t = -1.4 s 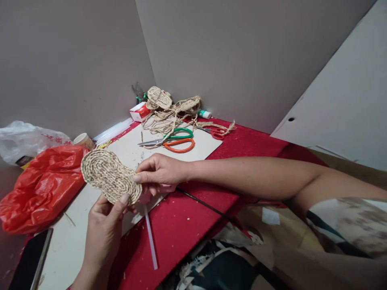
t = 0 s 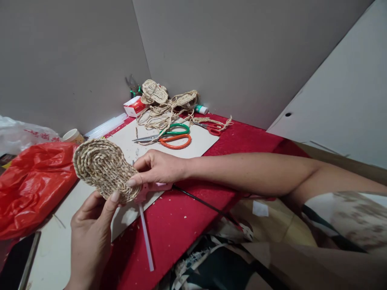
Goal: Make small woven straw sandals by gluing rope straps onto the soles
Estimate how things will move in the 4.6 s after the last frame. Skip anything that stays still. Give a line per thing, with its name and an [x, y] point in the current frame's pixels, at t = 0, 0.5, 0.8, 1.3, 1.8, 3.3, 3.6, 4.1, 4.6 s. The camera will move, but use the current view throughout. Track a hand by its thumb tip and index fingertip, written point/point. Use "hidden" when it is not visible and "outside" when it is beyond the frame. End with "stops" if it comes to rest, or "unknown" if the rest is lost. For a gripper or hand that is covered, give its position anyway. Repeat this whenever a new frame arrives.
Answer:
left hand: [117, 193]/[117, 188] [119, 196]/[118, 188] [122, 193]/[120, 187] [117, 194]/[116, 186] [122, 197]/[124, 196] [121, 191]/[124, 190] [119, 191]/[118, 184] [118, 193]/[120, 188] [118, 193]/[120, 190]
right hand: [127, 189]/[141, 187] [128, 193]/[137, 194] [126, 197]/[137, 194] [127, 190]/[144, 187] [122, 188]/[137, 189] [122, 195]/[131, 195] [120, 186]/[136, 190] [122, 190]/[133, 196] [121, 194]/[139, 195]

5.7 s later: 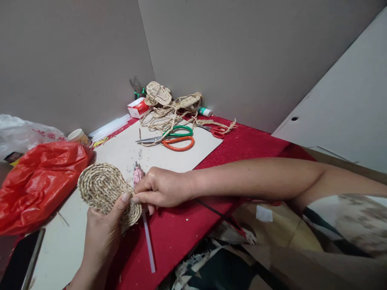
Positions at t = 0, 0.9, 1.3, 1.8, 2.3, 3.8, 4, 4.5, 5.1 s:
woven straw sole: [109, 193] [112, 196] [104, 194] [104, 196] [118, 179] [120, 167] [119, 162] [116, 165] [97, 189]
left hand: [131, 193]/[124, 189] [130, 198]/[124, 178] [123, 190]/[116, 174] [123, 193]/[117, 177] unknown
right hand: [133, 204]/[148, 210] [131, 204]/[146, 209] [134, 203]/[152, 209] [128, 205]/[146, 212] [125, 192]/[141, 193] [124, 190]/[135, 191] [124, 185]/[136, 186] [127, 186]/[142, 187] [127, 174]/[132, 179]

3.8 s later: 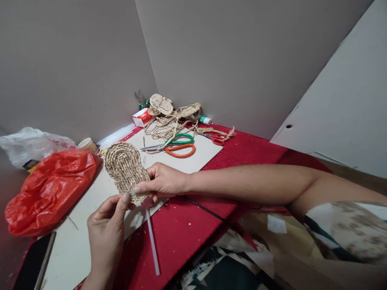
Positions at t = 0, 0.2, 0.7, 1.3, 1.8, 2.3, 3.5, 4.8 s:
woven straw sole: [128, 172] [127, 168] [124, 171] [108, 192] [130, 193] [127, 185] [126, 193] [121, 193]
left hand: [128, 196]/[129, 201] [121, 194]/[123, 190] [120, 191]/[111, 177] [114, 195]/[123, 183] [125, 199]/[135, 185] [112, 191]/[138, 188] [109, 195]/[110, 189] [121, 196]/[129, 185]
right hand: [131, 193]/[140, 195] [131, 188]/[142, 190] [134, 190]/[147, 191] [135, 179]/[138, 183] [133, 191]/[141, 191] [135, 179]/[141, 181] [135, 187]/[143, 190] [135, 176]/[136, 179]

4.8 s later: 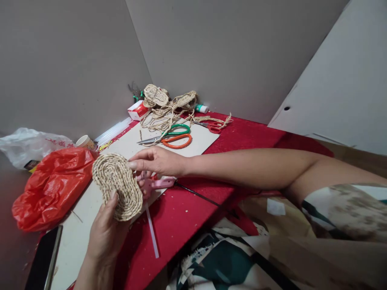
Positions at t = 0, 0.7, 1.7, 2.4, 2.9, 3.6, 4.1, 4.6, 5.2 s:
woven straw sole: [117, 186] [142, 189] [143, 194] [142, 190] [143, 194] [157, 212] [142, 199] [144, 196] [132, 185]
left hand: [117, 189]/[125, 178] [143, 199]/[148, 192] [134, 194]/[141, 186] [131, 193]/[138, 191] [127, 194]/[133, 203] [137, 192]/[140, 189] [118, 190]/[116, 186] [127, 194]/[124, 192] [120, 190]/[119, 192]
right hand: [128, 170]/[131, 172] [131, 185]/[133, 180] [128, 163]/[140, 177] [131, 181]/[135, 181] [130, 189]/[132, 187] [133, 186]/[131, 185] [133, 189]/[139, 188] [131, 183]/[144, 183] [131, 183]/[138, 183]

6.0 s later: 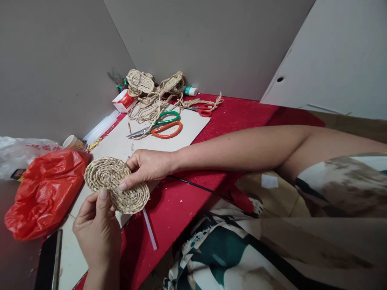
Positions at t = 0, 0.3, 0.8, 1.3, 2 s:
woven straw sole: [117, 184] [111, 183] [103, 187] [106, 190] [97, 195]
left hand: [105, 190]/[107, 195] [100, 190]/[106, 188] [105, 186]/[101, 178] [108, 186]/[105, 179] [65, 194]/[62, 191]
right hand: [120, 197]/[127, 190] [123, 200]/[138, 187] [122, 185]/[122, 185] [123, 182]/[114, 180] [126, 162]/[114, 156]

